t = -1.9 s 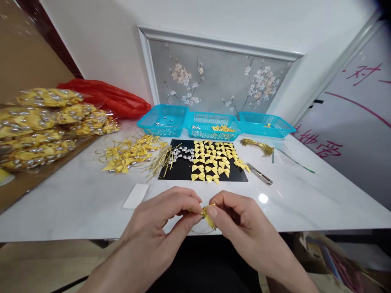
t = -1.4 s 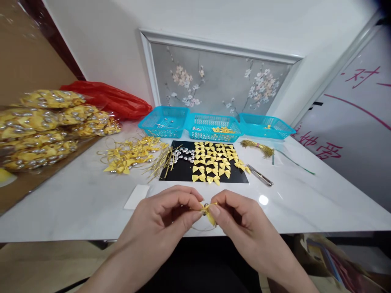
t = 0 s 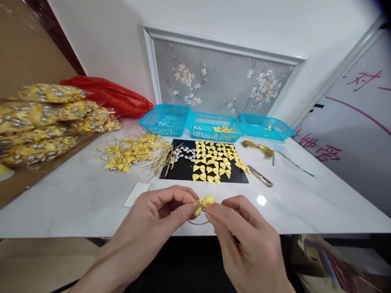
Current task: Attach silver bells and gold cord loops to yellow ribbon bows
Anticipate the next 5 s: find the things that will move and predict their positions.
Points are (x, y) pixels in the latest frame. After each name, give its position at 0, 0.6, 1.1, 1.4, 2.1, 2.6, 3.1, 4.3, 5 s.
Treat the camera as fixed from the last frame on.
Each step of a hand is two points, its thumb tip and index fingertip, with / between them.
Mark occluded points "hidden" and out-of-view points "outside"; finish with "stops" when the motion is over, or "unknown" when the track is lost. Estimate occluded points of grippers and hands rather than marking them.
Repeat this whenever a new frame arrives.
yellow ribbon bow with silver bell and gold loop: (204, 204) (206, 203) (203, 203) (204, 201) (205, 198) stops
left hand: (200, 204)/(199, 213) (199, 205)/(198, 213) (201, 205)/(196, 217) (201, 205)/(201, 206) (198, 203)/(203, 204) (203, 199)/(200, 207) (205, 202)/(198, 208) (206, 198)/(200, 204) (208, 202)/(201, 205)
right hand: (220, 217)/(203, 215) (219, 220)/(205, 217) (219, 211)/(204, 209) (219, 211)/(205, 211) (219, 209)/(205, 209) (220, 207)/(206, 205) (222, 204)/(205, 204) (226, 208)/(208, 204) (224, 203)/(208, 206)

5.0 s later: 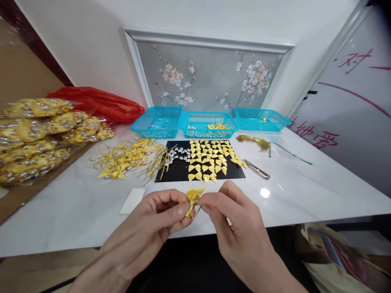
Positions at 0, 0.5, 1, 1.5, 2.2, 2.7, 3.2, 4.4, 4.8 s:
yellow ribbon bow with silver bell and gold loop: (194, 199) (192, 203) (192, 204) (191, 206) (193, 206) (194, 196) (191, 196) (197, 211) (203, 218)
needle with yellow thread: hidden hidden hidden hidden hidden hidden hidden (233, 248) (199, 242)
left hand: (195, 205)/(190, 208) (194, 212)/(189, 208) (191, 214)/(188, 213) (192, 215)/(189, 214) (197, 212)/(193, 218) (198, 209)/(196, 207) (191, 201)/(193, 209) (191, 207)/(192, 221) (194, 217)/(205, 221)
right hand: (214, 203)/(197, 208) (211, 205)/(194, 211) (212, 207)/(193, 210) (210, 206)/(194, 214) (204, 206)/(197, 209) (198, 209)/(185, 208) (199, 207)/(183, 204) (244, 218)/(233, 205) (207, 208)/(212, 227)

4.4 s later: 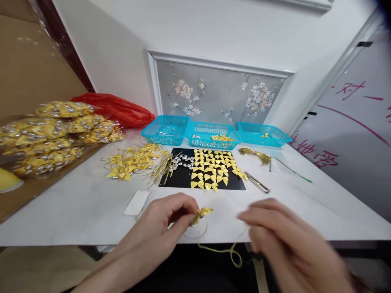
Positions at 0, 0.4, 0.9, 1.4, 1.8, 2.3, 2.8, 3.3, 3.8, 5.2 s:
yellow ribbon bow with silver bell and gold loop: (202, 215) (208, 221) (203, 220) (204, 216) (205, 213) (202, 208) (199, 215) (204, 213) (208, 216) (201, 205)
needle with yellow thread: (235, 248) (203, 243) (199, 254) (207, 233) (217, 215) (203, 236) (206, 234) (210, 231) (211, 232) hidden
left hand: (196, 211)/(196, 224) (199, 220)/(209, 224) (194, 222)/(205, 219) (195, 214)/(207, 219) (192, 214)/(201, 217) (192, 211)/(199, 209) (193, 215)/(207, 203) (195, 209)/(204, 213) (196, 212)/(202, 223) (196, 204)/(198, 213)
right hand: (246, 222)/(236, 209) (212, 212)/(215, 230) (212, 209)/(213, 230) (215, 226)/(210, 225) (222, 216)/(208, 212) (214, 215)/(204, 218) (218, 219)/(200, 216) (217, 216)/(214, 228) (214, 215)/(215, 224) (215, 209)/(206, 217)

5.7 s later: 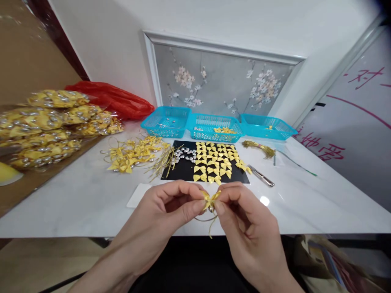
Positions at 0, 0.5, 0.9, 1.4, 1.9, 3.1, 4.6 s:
yellow ribbon bow with silver bell and gold loop: (210, 201) (207, 196) (205, 194) (203, 195) (207, 197) (196, 191) (200, 203)
needle with yellow thread: (211, 228) (218, 219) (217, 240) hidden hidden (193, 212) hidden
left hand: (209, 202)/(206, 203) (201, 199)/(201, 203) (200, 199)/(200, 205) (200, 197)/(197, 205) (202, 200)/(213, 209) (202, 197)/(203, 203) (199, 201)/(199, 214)
right hand: (221, 204)/(217, 209) (245, 202)/(238, 180) (238, 210)/(223, 207) (220, 203)/(207, 208) (219, 195)/(213, 206) (206, 226)/(189, 216) (213, 204)/(199, 208)

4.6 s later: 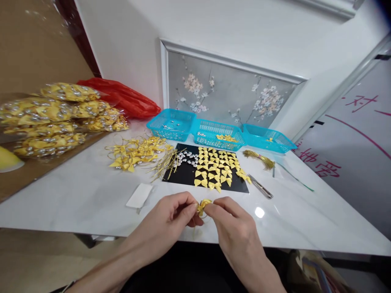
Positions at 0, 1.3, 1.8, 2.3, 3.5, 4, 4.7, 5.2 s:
yellow ribbon bow with silver bell and gold loop: (203, 208) (204, 202) (204, 209) (207, 209) (205, 217) (196, 208) (197, 203) (218, 213)
metal thread snips: (261, 188) (261, 188) (261, 188) (261, 188) (261, 188) (261, 188) (261, 188) (268, 181)
left hand: (203, 205)/(202, 218) (203, 205)/(205, 218) (202, 208)/(200, 221) (205, 205)/(195, 220) (201, 216)/(206, 221) (190, 205)/(194, 210) (194, 205)/(199, 209) (217, 220)/(216, 213)
right hand: (216, 209)/(202, 212) (212, 213)/(200, 221) (262, 180)/(261, 185) (296, 184)/(296, 189) (337, 214)/(337, 220) unknown

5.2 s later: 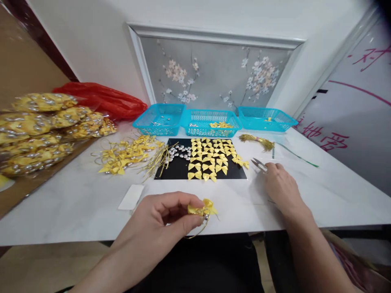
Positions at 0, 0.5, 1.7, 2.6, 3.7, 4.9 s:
yellow ribbon bow with silver bell and gold loop: (203, 210) (199, 205) (198, 207) (197, 205) (200, 208) (196, 198)
metal thread snips: (261, 166) (214, 230) (209, 218) (250, 169) (258, 174) (256, 172)
needle with yellow thread: hidden hidden hidden (207, 237) (204, 244) (205, 242)
left hand: (202, 218)/(202, 210) (198, 209)/(200, 205) (192, 212)/(193, 214) (194, 206)/(199, 205) (189, 211)/(194, 200) (190, 202)/(193, 207)
right hand: (268, 173)/(262, 169) (228, 241)/(216, 236) (220, 224)/(215, 238) (247, 178)/(242, 177) (213, 213)/(208, 220) (258, 170)/(262, 173)

